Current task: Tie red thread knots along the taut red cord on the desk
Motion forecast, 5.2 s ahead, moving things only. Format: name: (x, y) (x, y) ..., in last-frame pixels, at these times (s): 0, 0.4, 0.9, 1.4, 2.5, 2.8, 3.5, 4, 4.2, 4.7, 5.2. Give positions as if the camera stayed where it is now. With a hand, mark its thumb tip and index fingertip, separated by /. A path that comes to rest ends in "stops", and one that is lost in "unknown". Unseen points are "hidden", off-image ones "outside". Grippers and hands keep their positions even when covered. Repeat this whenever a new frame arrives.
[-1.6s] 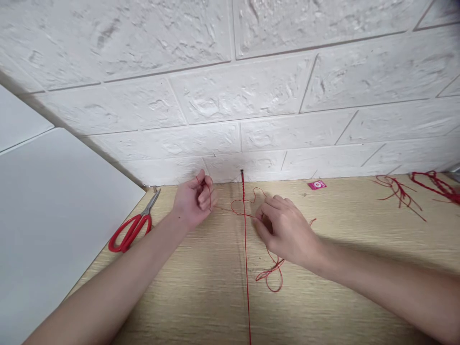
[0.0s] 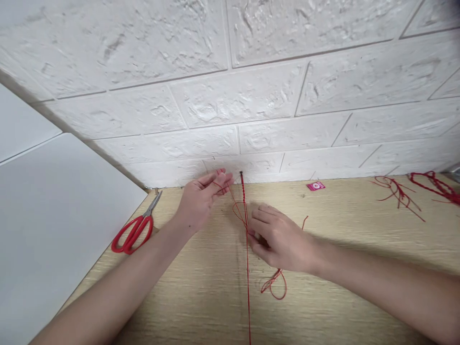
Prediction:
thin red knotting thread: (246, 220) (249, 222) (249, 219) (253, 214) (273, 246) (274, 246) (273, 245) (274, 245) (274, 245) (270, 229) (270, 229)
left hand: (226, 176)/(227, 174) (234, 199)/(229, 208) (225, 218)/(210, 229) (232, 212)/(210, 222) (229, 205)/(213, 215) (224, 208)/(214, 216) (222, 209)/(214, 215) (229, 211)/(216, 220) (232, 216)/(219, 223) (233, 209)/(221, 219) (232, 206)/(220, 217)
right hand: (255, 237)/(257, 242) (257, 228)/(259, 231) (262, 223)/(262, 224) (261, 210)/(262, 213) (255, 205)/(267, 213) (254, 203)/(264, 214) (258, 205)/(266, 215) (257, 206)/(268, 217) (256, 206)/(262, 209) (274, 197)/(270, 194) (291, 213)/(296, 214)

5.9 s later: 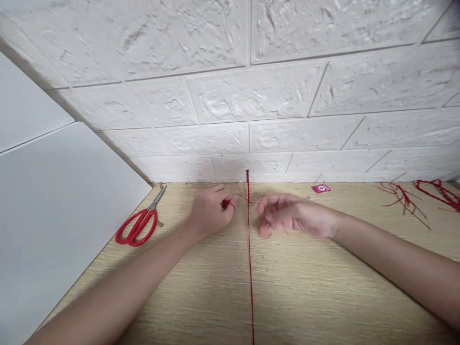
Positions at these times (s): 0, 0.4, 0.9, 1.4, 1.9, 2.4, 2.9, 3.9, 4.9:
thin red knotting thread: (254, 203) (260, 195) (270, 227) (270, 227) (271, 200) (271, 200) (271, 199) (254, 209) (250, 210)
left hand: (235, 198)/(224, 209) (243, 211)/(238, 224) (242, 209)/(251, 203) (245, 216)/(249, 215) (244, 208)/(241, 213) (238, 202)/(234, 211) (247, 209)/(237, 215) (229, 183)/(223, 185) (231, 192)/(227, 199)
right hand: (272, 222)/(263, 214) (282, 184)/(280, 183) (274, 187)/(271, 182) (271, 212)/(271, 216) (271, 234)/(271, 238) (267, 235)/(267, 240) (266, 229)/(266, 234) (265, 217)/(267, 225) (266, 217)/(266, 224)

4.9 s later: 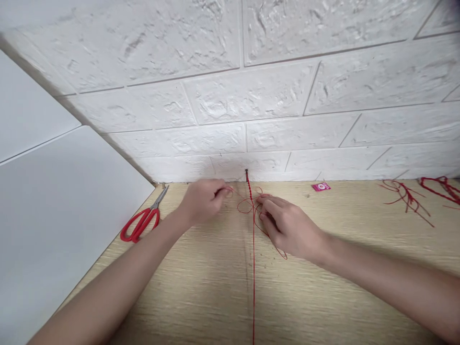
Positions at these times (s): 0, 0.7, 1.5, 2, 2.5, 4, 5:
thin red knotting thread: (249, 208) (251, 210) (259, 205) stops
left hand: (229, 191)/(226, 198) (231, 188)/(223, 202) (209, 193)/(210, 190) (231, 198)/(235, 192) (235, 199)/(234, 202) stops
right hand: (264, 215)/(264, 222) (265, 216)/(264, 220) (277, 210)/(266, 200) (276, 206)/(271, 201) (276, 203)/(271, 206) (284, 193)/(281, 191) (282, 186)/(287, 179)

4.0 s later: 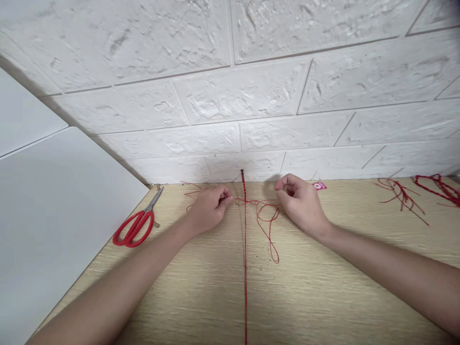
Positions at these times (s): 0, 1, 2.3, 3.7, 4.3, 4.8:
left hand: (230, 199)/(229, 202) (231, 199)/(229, 203) (231, 200)/(229, 203) (234, 204)/(231, 207) (239, 202)/(238, 204) (243, 204)/(240, 207)
right hand: (280, 194)/(277, 192) (277, 187)/(282, 180) (311, 194)/(301, 148) (269, 219)/(274, 222) (258, 207)/(248, 197) (254, 210)/(250, 206)

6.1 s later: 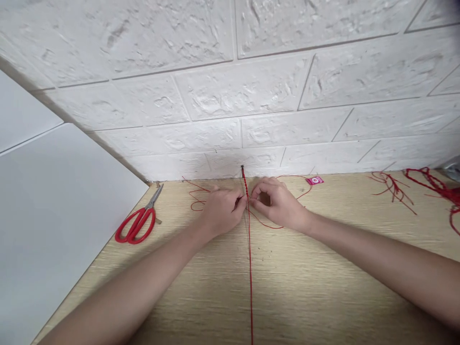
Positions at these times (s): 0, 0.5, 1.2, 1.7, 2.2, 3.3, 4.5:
thin red knotting thread: (252, 203) (250, 203) (249, 202) (248, 200) (255, 203) (259, 214) (265, 210)
right hand: (254, 200)/(255, 202) (253, 203)/(250, 199) (253, 206)/(251, 208) (251, 207)/(250, 205) (263, 179)/(266, 182) (263, 174)/(268, 177) (265, 174)/(269, 179)

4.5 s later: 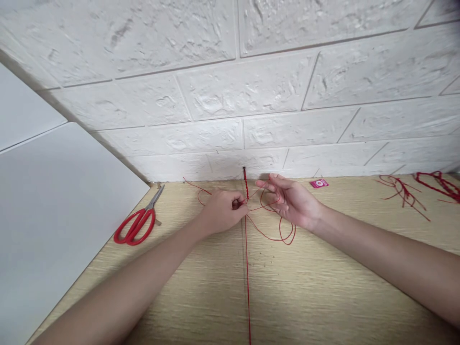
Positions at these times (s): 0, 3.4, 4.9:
thin red knotting thread: (267, 213) (278, 211) (278, 204)
left hand: (245, 207)/(240, 213) (241, 197)/(235, 209) (239, 206)/(243, 205)

